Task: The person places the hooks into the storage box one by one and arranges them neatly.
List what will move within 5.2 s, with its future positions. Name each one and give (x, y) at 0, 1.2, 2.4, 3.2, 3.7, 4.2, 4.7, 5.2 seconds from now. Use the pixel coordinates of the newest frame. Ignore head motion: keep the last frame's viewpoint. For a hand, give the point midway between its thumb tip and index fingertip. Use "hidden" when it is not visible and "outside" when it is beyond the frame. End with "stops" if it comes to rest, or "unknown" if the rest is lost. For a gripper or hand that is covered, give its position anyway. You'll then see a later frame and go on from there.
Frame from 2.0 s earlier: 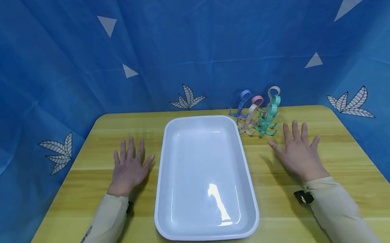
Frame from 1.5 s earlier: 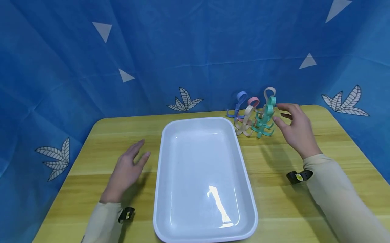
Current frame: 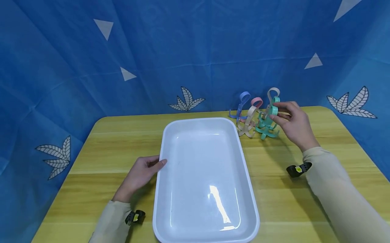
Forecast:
green plastic hook: (269, 123) (273, 122) (234, 126) (211, 130) (198, 131) (191, 131) (186, 135) (184, 135)
right hand: (272, 109) (276, 106) (233, 112) (207, 119) (194, 120) (186, 122) (180, 126) (181, 124)

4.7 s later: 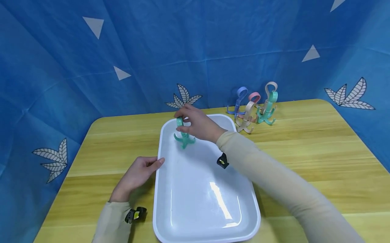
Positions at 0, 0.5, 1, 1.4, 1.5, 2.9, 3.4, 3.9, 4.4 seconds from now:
right hand: (178, 124) (178, 122) (192, 117) (211, 113) (219, 110) (250, 105) (250, 105) (252, 104) (255, 101)

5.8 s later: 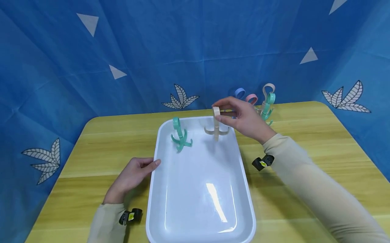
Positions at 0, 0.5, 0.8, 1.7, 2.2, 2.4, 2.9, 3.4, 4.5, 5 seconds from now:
beige plastic hook: (216, 124) (212, 130) stops
right hand: (216, 112) (211, 119) (210, 120) (211, 122) (213, 121) (216, 120) (226, 115) (245, 105) (274, 91) (272, 93)

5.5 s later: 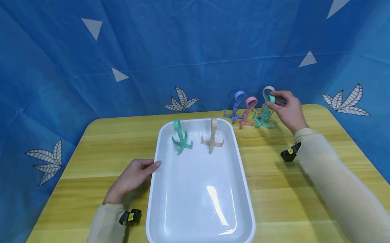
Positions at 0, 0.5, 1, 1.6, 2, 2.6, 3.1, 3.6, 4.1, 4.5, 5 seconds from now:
green plastic hook: (266, 112) (266, 112) (270, 113) (273, 114) (273, 116) (267, 122) (263, 127) (258, 131) (245, 136) (234, 144) (214, 152)
right hand: (268, 97) (269, 98) (272, 98) (276, 96) (276, 97) (270, 103) (263, 110) (256, 115) (245, 125) (233, 132) (210, 143)

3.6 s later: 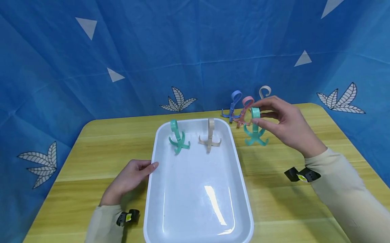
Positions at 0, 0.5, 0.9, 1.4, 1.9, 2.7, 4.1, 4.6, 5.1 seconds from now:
green plastic hook: (255, 128) (243, 134) (232, 142) (212, 152) (201, 154) (181, 162) (176, 163) stops
right hand: (253, 114) (242, 123) (230, 131) (208, 142) (196, 145) (174, 155) (184, 146) (197, 138) (217, 126)

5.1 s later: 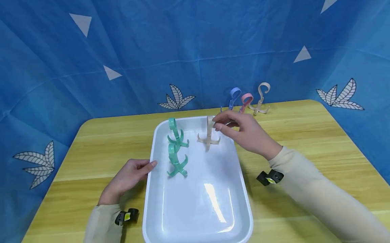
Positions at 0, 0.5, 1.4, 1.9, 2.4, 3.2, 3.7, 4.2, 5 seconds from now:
pink plastic hook: (243, 107) (243, 107) (242, 109) (243, 109) (250, 109) (254, 110) (252, 113) (251, 116) (231, 135)
right hand: (216, 124) (242, 102) (247, 95) (249, 95) (255, 94) (257, 95) (254, 99) (252, 102) (231, 121)

